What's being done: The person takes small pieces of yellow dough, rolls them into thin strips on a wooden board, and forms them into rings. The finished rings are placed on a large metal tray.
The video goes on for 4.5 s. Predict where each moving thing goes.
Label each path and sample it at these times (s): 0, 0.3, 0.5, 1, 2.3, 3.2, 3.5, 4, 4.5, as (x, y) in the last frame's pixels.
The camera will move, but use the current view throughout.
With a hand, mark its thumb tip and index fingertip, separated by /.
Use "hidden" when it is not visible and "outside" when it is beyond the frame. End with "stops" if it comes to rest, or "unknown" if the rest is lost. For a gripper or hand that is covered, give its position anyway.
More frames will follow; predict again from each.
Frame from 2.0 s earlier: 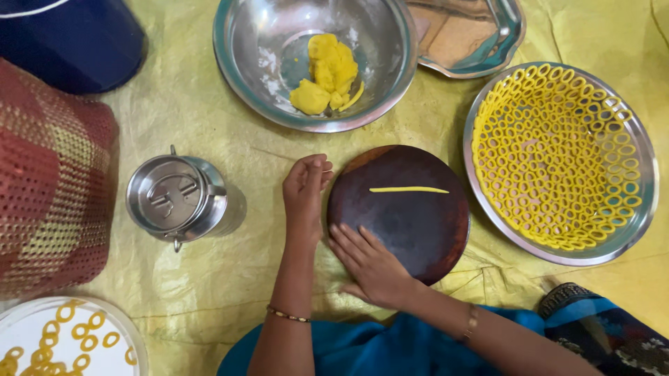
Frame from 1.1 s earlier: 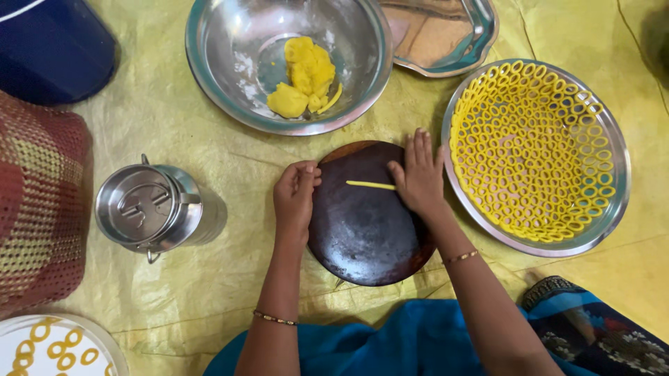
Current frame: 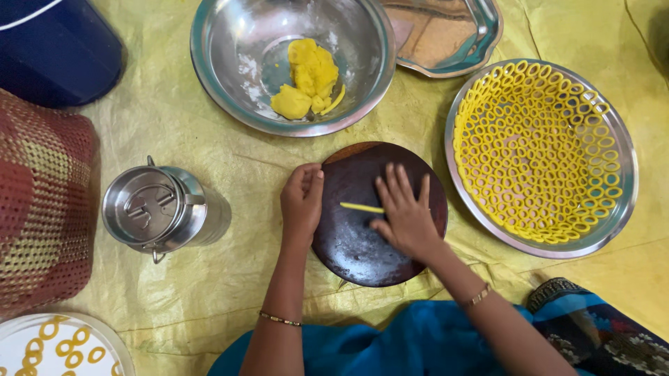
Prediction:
thin yellow dough strip: (378, 210) (380, 230) (384, 210) (385, 210) (395, 236) (382, 225) (377, 232) (374, 210) (370, 239)
left hand: (321, 172)/(321, 168) (319, 174)/(316, 165) (320, 172)/(318, 165) (325, 171)/(326, 167) (331, 170)/(330, 165) (305, 161)/(308, 158) (293, 158)/(296, 154) stops
right hand: (368, 223)/(381, 179) (357, 256)/(380, 211) (362, 200)/(386, 165) (357, 211)/(372, 171) (329, 233)/(345, 191) (312, 200)/(324, 159) (305, 226)/(314, 183) (294, 182)/(295, 144) (318, 270)/(327, 220)

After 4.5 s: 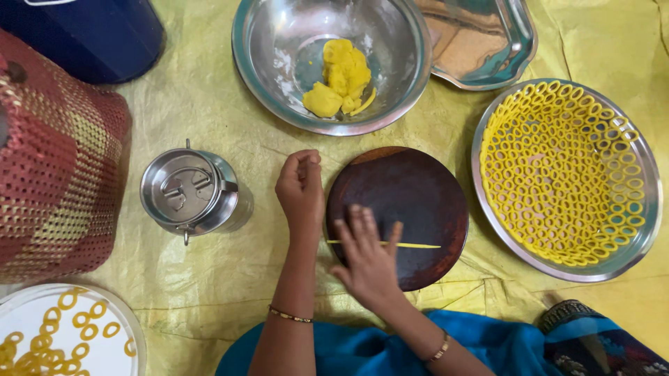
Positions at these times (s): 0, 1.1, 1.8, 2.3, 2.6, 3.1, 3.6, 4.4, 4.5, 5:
thin yellow dough strip: (385, 243) (376, 240) (384, 240) (386, 191) (385, 223) (390, 233) (392, 194) (398, 231) (400, 217) (402, 234)
left hand: (314, 157)/(316, 155) (324, 161)/(326, 160) (327, 163)/(333, 161) (326, 164)/(331, 163) (329, 164)/(334, 160) (326, 163)/(330, 161) (324, 163)/(331, 162) (333, 166)/(340, 164) (332, 164)/(339, 163) (342, 163)/(349, 160)
right hand: (328, 269)/(342, 220) (369, 239)/(384, 200) (379, 253)/(392, 210) (400, 158)/(418, 123) (392, 219)/(401, 179) (440, 216)/(459, 184) (412, 161)/(426, 133) (351, 235)/(374, 196) (356, 200)/(382, 166) (344, 257)/(354, 211)

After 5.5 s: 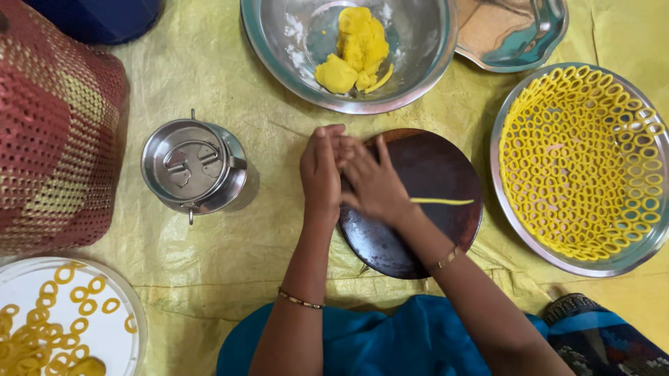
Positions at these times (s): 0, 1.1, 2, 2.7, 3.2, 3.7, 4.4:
thin yellow dough strip: (416, 201) (403, 218) (404, 208) (400, 227) (405, 189) stops
left hand: (320, 132)/(343, 130) (303, 131)/(331, 121) (321, 133)/(343, 129) (328, 135)/(348, 133) (323, 135)/(344, 132) (329, 136)/(349, 136) (332, 138)/(350, 140)
right hand: (335, 198)/(344, 159) (324, 237)/(324, 195) (349, 207)/(369, 164) (373, 237)/(398, 196) (359, 188)/(379, 142) (341, 221)/(356, 178) (338, 207)/(356, 165)

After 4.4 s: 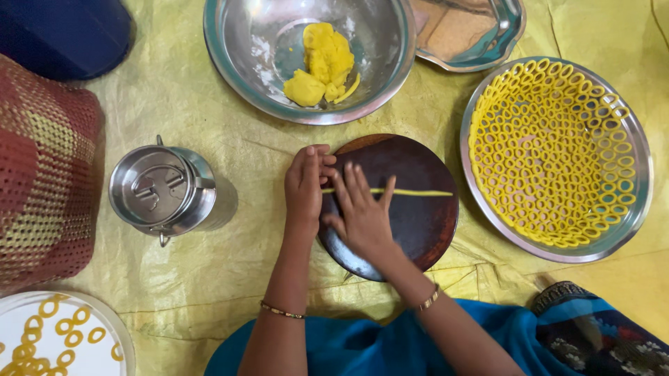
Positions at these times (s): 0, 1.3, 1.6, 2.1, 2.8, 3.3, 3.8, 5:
thin yellow dough strip: (385, 191) (374, 216) (375, 203) (373, 193) (372, 194) (373, 202) (374, 207) (380, 195)
right hand: (324, 217)/(338, 174) (403, 254)/(438, 219) (387, 239)/(421, 203) (386, 217)/(414, 182) (380, 220)/(412, 185) (390, 241)/(420, 206) (382, 257)/(405, 220) (386, 209)/(417, 175)

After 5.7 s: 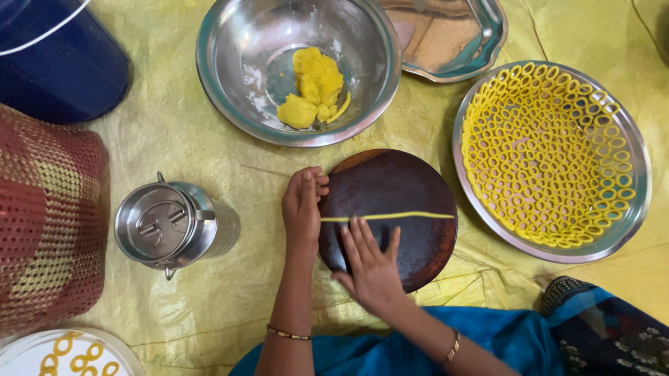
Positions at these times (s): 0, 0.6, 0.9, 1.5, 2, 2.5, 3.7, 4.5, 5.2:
thin yellow dough strip: (387, 216) (386, 205) (387, 227) (387, 211) (387, 200) (386, 239) (367, 222) (358, 220) (356, 225)
left hand: (307, 174)/(320, 172) (307, 173)/(320, 171) (308, 173)/(321, 172) (294, 172)/(310, 171) (294, 172)/(310, 171) (292, 171)/(301, 165) (354, 197)/(350, 186) (388, 227)/(391, 208) (393, 214)/(392, 212)
right hand: (333, 274)/(349, 227) (328, 239)/(343, 197) (332, 296)/(341, 246) (323, 268)/(332, 220) (316, 223)/(327, 180) (323, 314)/(326, 261) (344, 306)/(351, 299) (419, 220)/(420, 214) (425, 205)/(423, 198)

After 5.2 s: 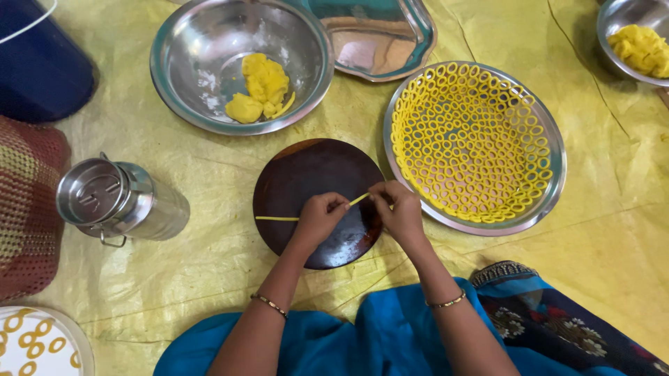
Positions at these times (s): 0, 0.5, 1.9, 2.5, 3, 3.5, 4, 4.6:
thin yellow dough strip: (311, 217) (307, 213) (326, 213) (323, 217) (321, 217) (278, 219) stops
left hand: (349, 206)/(348, 206) (340, 195)/(344, 193) (339, 197)/(343, 203) (335, 194)/(339, 199) (337, 196)/(338, 199) (346, 188)/(349, 180) (345, 191)/(346, 183) (347, 191)/(348, 188)
right hand: (375, 196)/(373, 189) (357, 204)/(351, 196) (345, 203)/(338, 191) (343, 198)/(340, 192) (343, 201)/(341, 196) (352, 199)/(350, 177) (352, 194)/(353, 172) (354, 190)/(356, 172)

